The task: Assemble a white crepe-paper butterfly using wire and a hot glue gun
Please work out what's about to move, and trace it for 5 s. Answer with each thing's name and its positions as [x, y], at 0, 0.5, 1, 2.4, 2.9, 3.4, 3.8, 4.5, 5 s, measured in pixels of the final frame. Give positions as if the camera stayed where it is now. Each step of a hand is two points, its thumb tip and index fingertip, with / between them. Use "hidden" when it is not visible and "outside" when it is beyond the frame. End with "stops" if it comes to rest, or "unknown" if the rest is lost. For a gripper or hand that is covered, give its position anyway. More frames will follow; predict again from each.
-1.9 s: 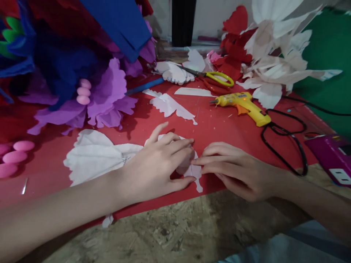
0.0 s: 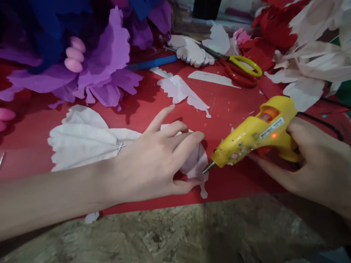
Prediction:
yellow hot glue gun: [263, 133] [259, 134] [262, 130] [274, 126] [263, 135] [265, 134] [267, 127] [268, 124] [271, 120]
left hand: [200, 171]/[201, 142] [204, 174]/[199, 145] [206, 172]/[200, 143] [203, 173]/[200, 142] [204, 175]/[198, 144] [207, 175]/[198, 145] [203, 174]/[199, 143] stops
right hand: [251, 152]/[270, 140] [256, 149]/[281, 151] [256, 149]/[276, 147] [244, 155]/[284, 142] [242, 161]/[285, 153] [239, 164]/[284, 154] [241, 157]/[289, 152] [242, 148]/[293, 145] [240, 144]/[277, 138]

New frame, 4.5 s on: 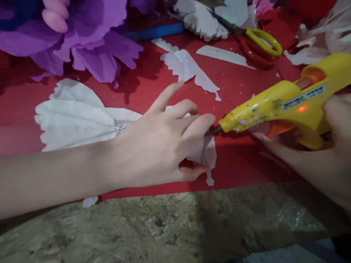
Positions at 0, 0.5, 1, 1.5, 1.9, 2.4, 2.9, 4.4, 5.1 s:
yellow hot glue gun: [293, 104] [294, 101] [282, 123] [283, 117] [296, 100] [289, 116] [287, 117] [313, 74] [322, 80]
white crepe-paper butterfly wing: [200, 149] [199, 149] [199, 149] [199, 149] [199, 149] [199, 149] [198, 149] [215, 138] [194, 136]
left hand: [210, 160]/[208, 125] [212, 158]/[207, 125] [213, 162]/[205, 130] [213, 160]/[205, 129] [211, 155]/[209, 127] [209, 160]/[206, 130] [210, 161]/[205, 131] [226, 112]/[210, 135] [214, 202]/[204, 133]
right hand: [258, 132]/[316, 131] [253, 129]/[294, 124] [250, 150]/[284, 135] [253, 144]/[291, 133] [256, 130]/[292, 116] [257, 144]/[318, 141] [256, 146]/[305, 142] [278, 98]/[301, 92] [245, 161]/[218, 148]

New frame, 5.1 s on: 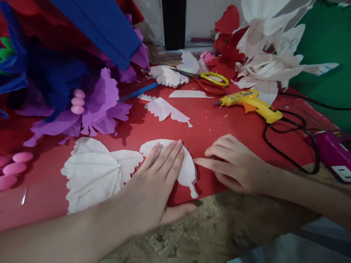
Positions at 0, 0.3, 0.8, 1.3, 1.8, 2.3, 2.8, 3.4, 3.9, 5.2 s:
white crepe-paper butterfly wing: [175, 159] [176, 160] [175, 159] [175, 159] [174, 159] [175, 159] [175, 160] [174, 157] [175, 152] [154, 128]
left hand: [197, 208]/[184, 155] [197, 207]/[185, 154] [201, 217]/[188, 158] [202, 216]/[195, 161] [201, 216]/[198, 165] [198, 214]/[186, 156] [197, 213]/[186, 156] [165, 149]/[168, 138] [167, 146]/[157, 146] [149, 117]/[149, 126]
right hand: [213, 171]/[195, 165] [214, 162]/[205, 162] [212, 160]/[203, 157] [212, 158]/[198, 156] [199, 163]/[188, 153] [200, 168]/[190, 159] [202, 185]/[190, 172] [202, 158]/[202, 160] [193, 147]/[193, 144] [141, 114]/[144, 114]

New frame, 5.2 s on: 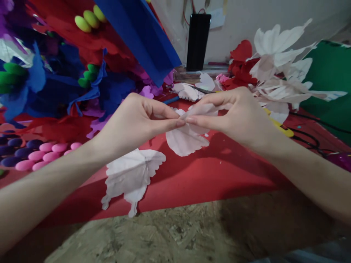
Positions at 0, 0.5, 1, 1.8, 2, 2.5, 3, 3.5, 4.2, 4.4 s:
white crepe-paper butterfly wing: [189, 131] [219, 183] [222, 155] [205, 158] [201, 167] [197, 171] [194, 172] [198, 163] [210, 150] [208, 141]
left hand: [189, 123]/[184, 130] [203, 178]/[202, 197] [196, 155]/[196, 175] [202, 150]/[174, 158] [203, 149]/[172, 157] [202, 148]/[190, 164] [202, 146]/[190, 162] [201, 146]/[177, 157] [199, 147]/[190, 163] [201, 148]/[196, 161]
right hand: [182, 120]/[183, 121] [225, 177]/[222, 188] [233, 150]/[233, 158] [201, 141]/[207, 147] [196, 145]/[197, 150] [198, 141]/[195, 147] [200, 139]/[201, 147] [200, 141]/[203, 144] [202, 143]/[204, 140] [201, 147]/[197, 145]

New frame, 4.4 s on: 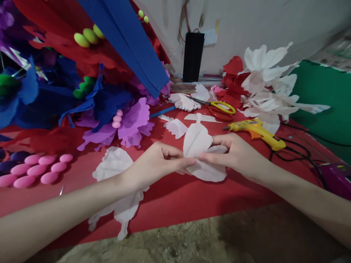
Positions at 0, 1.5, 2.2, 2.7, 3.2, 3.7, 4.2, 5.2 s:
white crepe-paper butterfly wing: [203, 155] [189, 171] [193, 162] [208, 133] [202, 159] [204, 152] [203, 146] [207, 153]
white crepe-paper butterfly wing: [124, 196] hidden hidden [176, 180] [181, 181] [194, 181] [199, 179] [206, 191]
scalloped white paper scrap: [177, 127] [177, 127] [177, 127] [177, 127] [177, 127] [177, 127] [177, 127] [184, 126]
right hand: [196, 162]/[193, 158] [197, 164]/[199, 164] [201, 156]/[201, 156] [219, 132]/[209, 128] [209, 185]/[198, 171] [209, 176]/[196, 160] [215, 165]/[199, 157] [223, 167]/[207, 161]

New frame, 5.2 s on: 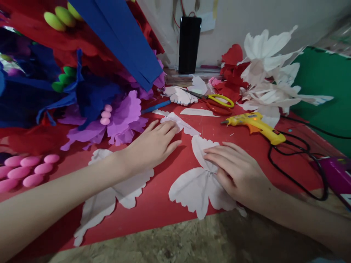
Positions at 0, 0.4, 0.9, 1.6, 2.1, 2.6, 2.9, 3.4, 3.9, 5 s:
white crepe-paper butterfly wing: [203, 150] [202, 150] [208, 154] [196, 151] [200, 149] [196, 149] [191, 149] stops
white crepe-paper butterfly wing: [202, 190] [201, 189] [199, 188] [193, 191] [194, 192] [196, 194] [197, 196] [192, 186] stops
scalloped white paper scrap: [178, 122] [181, 118] [177, 119] stops
left hand: [180, 142]/[179, 131] [186, 133]/[180, 127] [185, 161]/[195, 158] [178, 143]/[189, 143] [192, 129]/[196, 128] [183, 157]/[197, 149] [179, 158]/[183, 156] [180, 155]/[177, 158] [179, 158]/[189, 152] [182, 166]/[196, 153]
right hand: [220, 164]/[203, 158] [219, 165]/[203, 160] [217, 181]/[213, 171] [216, 182]/[199, 173] [218, 183]/[201, 172] [214, 183]/[195, 175] [213, 183]/[198, 182] [214, 179]/[198, 177] stops

